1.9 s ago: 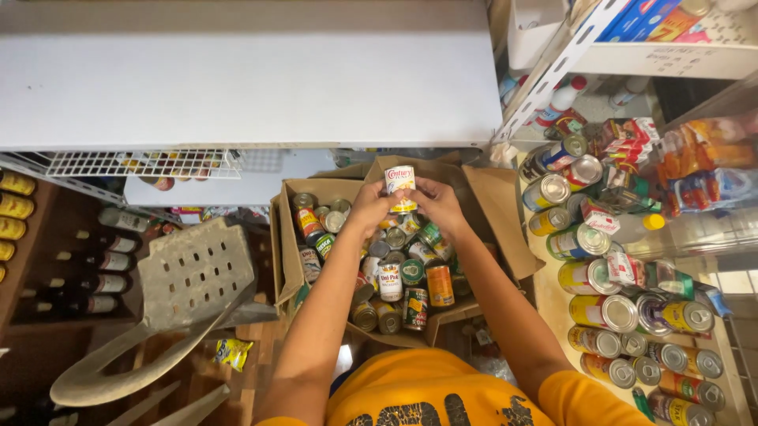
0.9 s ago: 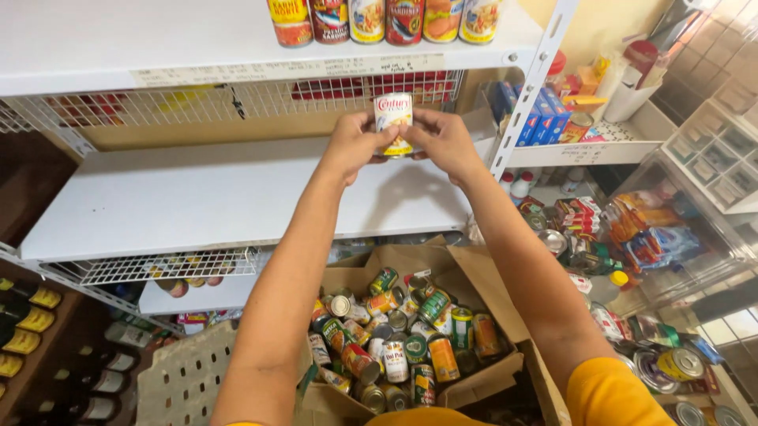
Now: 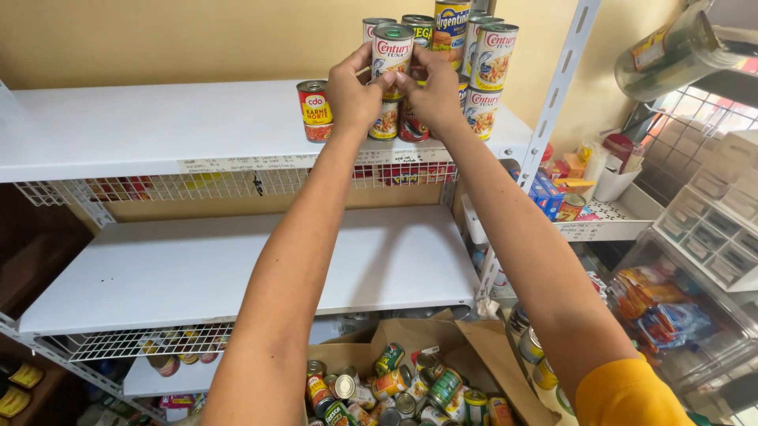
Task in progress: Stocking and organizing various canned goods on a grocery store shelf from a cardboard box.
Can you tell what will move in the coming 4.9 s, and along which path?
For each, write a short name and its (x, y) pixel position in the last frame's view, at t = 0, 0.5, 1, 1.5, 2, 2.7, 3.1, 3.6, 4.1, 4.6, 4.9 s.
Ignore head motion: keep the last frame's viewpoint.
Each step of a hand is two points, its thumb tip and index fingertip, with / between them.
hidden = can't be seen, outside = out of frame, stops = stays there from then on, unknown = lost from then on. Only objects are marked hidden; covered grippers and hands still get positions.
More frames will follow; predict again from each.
left hand: (392, 74)/(374, 40) (373, 94)/(354, 56) (376, 89)/(366, 74) (376, 98)/(371, 75) (378, 105)/(374, 78) (382, 116)/(377, 89) (390, 148)/(384, 119) (388, 296)/(385, 282) (354, 402)/(352, 390) (360, 414)/(360, 407) (360, 409)/(336, 402)
right hand: (395, 77)/(400, 47) (390, 80)/(403, 52) (389, 97)/(402, 67) (386, 105)/(390, 70) (388, 112)/(390, 75) (391, 122)/(393, 87) (401, 150)/(414, 113) (404, 283)/(406, 268) (384, 380)/(383, 365) (369, 403)/(363, 383) (367, 401)/(358, 381)

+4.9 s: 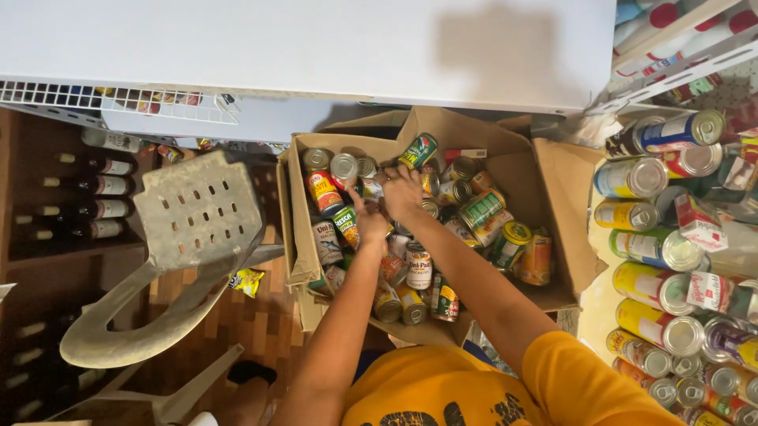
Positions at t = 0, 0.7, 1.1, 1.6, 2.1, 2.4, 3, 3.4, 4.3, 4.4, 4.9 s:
white Century Tuna can: (372, 187) (367, 191) (366, 181) (398, 170) (428, 191) (439, 198) (463, 204) (519, 172) hidden hidden hidden
left hand: (378, 205)/(350, 190) (380, 212)/(348, 198) (374, 205)/(353, 192) (402, 201)/(381, 172) (427, 205)/(422, 176) (434, 201)/(434, 179) (461, 209)/(451, 190) (514, 183)/(508, 146) unknown
right hand: (387, 199)/(378, 175) (391, 198)/(379, 178) (383, 193)/(379, 169) (387, 184)/(416, 173) (434, 195)/(430, 181) (448, 206)/(448, 188) (473, 212)/(476, 189) (526, 177)/(533, 138) unknown

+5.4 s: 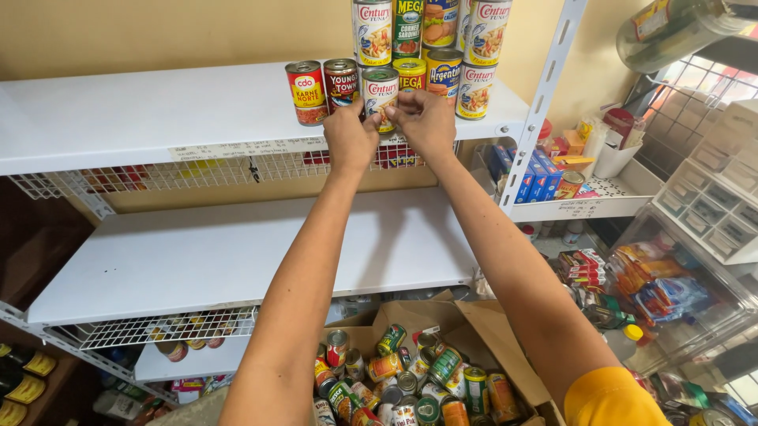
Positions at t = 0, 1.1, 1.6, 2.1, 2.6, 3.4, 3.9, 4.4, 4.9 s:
white Century Tuna can: (380, 99) (375, 83) (377, 82) (377, 80) (377, 84) hidden hidden hidden hidden
left hand: (378, 116)/(369, 101) (375, 100)/(366, 107) (377, 100)/(369, 109) (378, 104)/(372, 109) (380, 108)/(372, 109) (365, 284)/(357, 272) (359, 381)/(356, 373) (350, 390)/(338, 381) (361, 399)/(331, 397)
right hand: (387, 109)/(396, 97) (384, 96)/(394, 100) (384, 99)/(395, 103) (384, 102)/(396, 107) (387, 106)/(397, 111) (383, 280)/(389, 265) (366, 364)/(368, 348) (359, 385)/(351, 355) (353, 385)/(347, 361)

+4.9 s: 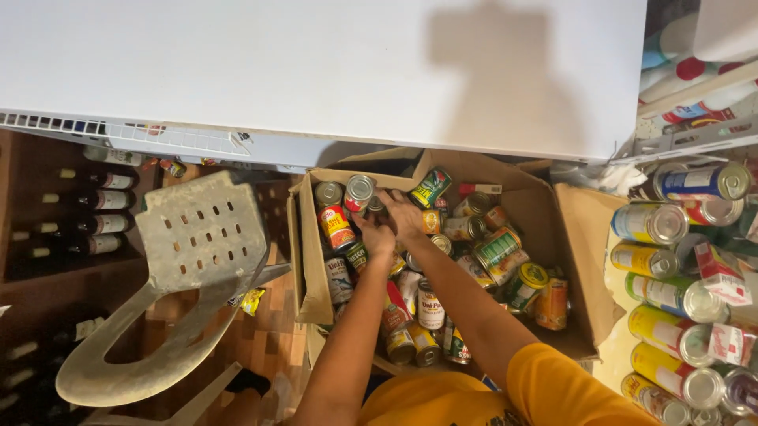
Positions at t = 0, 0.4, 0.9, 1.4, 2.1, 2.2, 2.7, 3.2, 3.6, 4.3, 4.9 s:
white Century Tuna can: (377, 206) (381, 206) (414, 195) (427, 203) (463, 216) (472, 218) (574, 161) hidden hidden hidden hidden
left hand: (384, 224)/(351, 211) (392, 220)/(352, 212) (400, 200)/(411, 203) (419, 204)/(423, 206) (466, 229)/(459, 218) (474, 230)/(469, 217) (590, 198)/(563, 157) unknown
right hand: (379, 215)/(376, 186) (384, 215)/(377, 193) (415, 208)/(441, 196) (444, 212)/(447, 197) (478, 235)/(474, 217) (487, 235)/(484, 215) (613, 201)/(592, 157) unknown

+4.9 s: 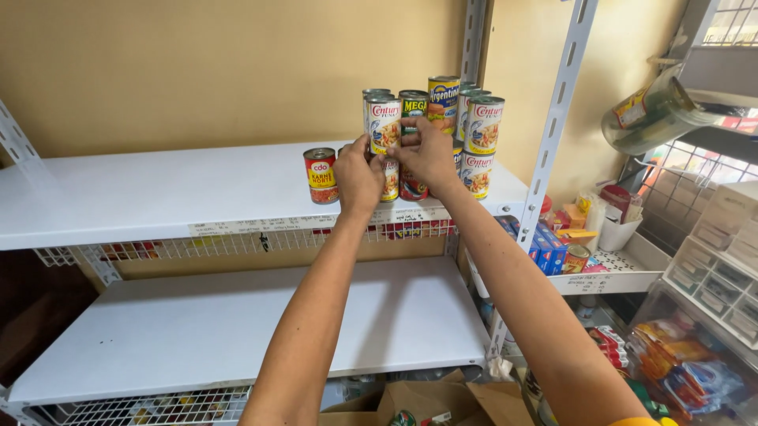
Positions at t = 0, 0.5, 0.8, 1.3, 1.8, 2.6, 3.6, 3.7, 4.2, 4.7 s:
left hand: (378, 156)/(367, 133) (379, 157)/(368, 135) (379, 158)/(371, 137) (380, 154)/(369, 137) (383, 186)/(370, 161) (406, 392)/(402, 378) outside outside outside outside
right hand: (390, 148)/(402, 124) (390, 152)/(403, 125) (391, 154)/(403, 127) (391, 152)/(404, 123) (400, 172)/(418, 144) (411, 389)/(417, 368) outside outside outside outside

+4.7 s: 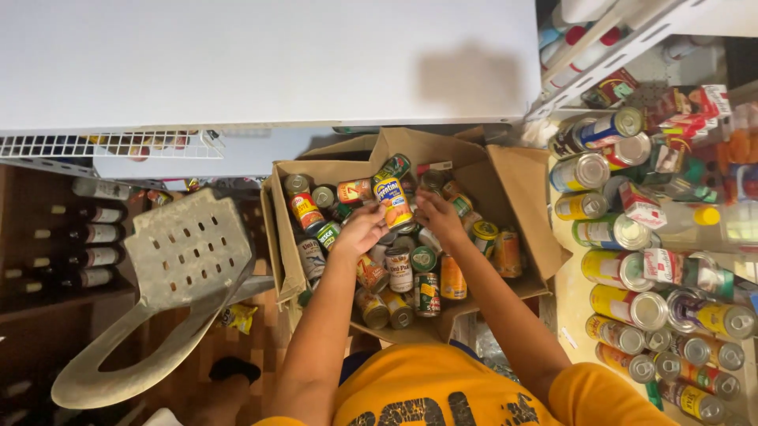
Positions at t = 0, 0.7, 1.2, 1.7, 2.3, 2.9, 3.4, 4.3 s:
yellow and blue Argentina meat loaf can: (394, 202) (410, 193) (416, 194) (487, 64) hidden hidden hidden hidden
left hand: (382, 205)/(388, 200) (410, 199)/(411, 189) (414, 196)/(413, 189) (484, 84)/(473, 41) unknown
right hand: (422, 202)/(418, 192) (421, 205)/(417, 193) (429, 204)/(424, 189) (506, 101)/(494, 58) unknown

